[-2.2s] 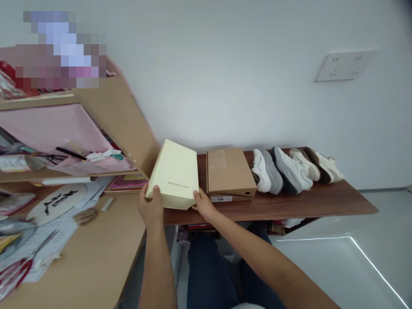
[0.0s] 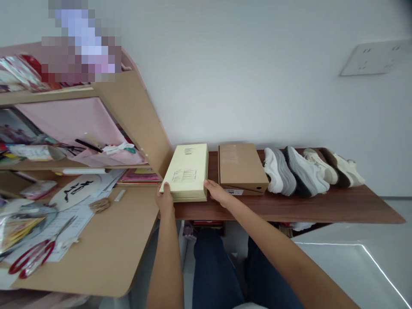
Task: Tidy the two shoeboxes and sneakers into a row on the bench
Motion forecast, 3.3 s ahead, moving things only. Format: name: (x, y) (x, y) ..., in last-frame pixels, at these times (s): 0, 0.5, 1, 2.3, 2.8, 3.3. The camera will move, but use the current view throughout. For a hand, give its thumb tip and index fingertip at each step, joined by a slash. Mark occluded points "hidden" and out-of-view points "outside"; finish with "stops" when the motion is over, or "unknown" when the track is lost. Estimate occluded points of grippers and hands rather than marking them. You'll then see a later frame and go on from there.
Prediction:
left hand: (166, 182)/(167, 182) (167, 180)/(168, 181) (168, 178)/(168, 179) (167, 193)/(164, 186) (157, 185)/(157, 179) unknown
right hand: (203, 179)/(199, 180) (195, 188)/(200, 178) (210, 191)/(208, 191) (218, 198)/(216, 190) (207, 176)/(209, 170) (198, 171)/(210, 161)

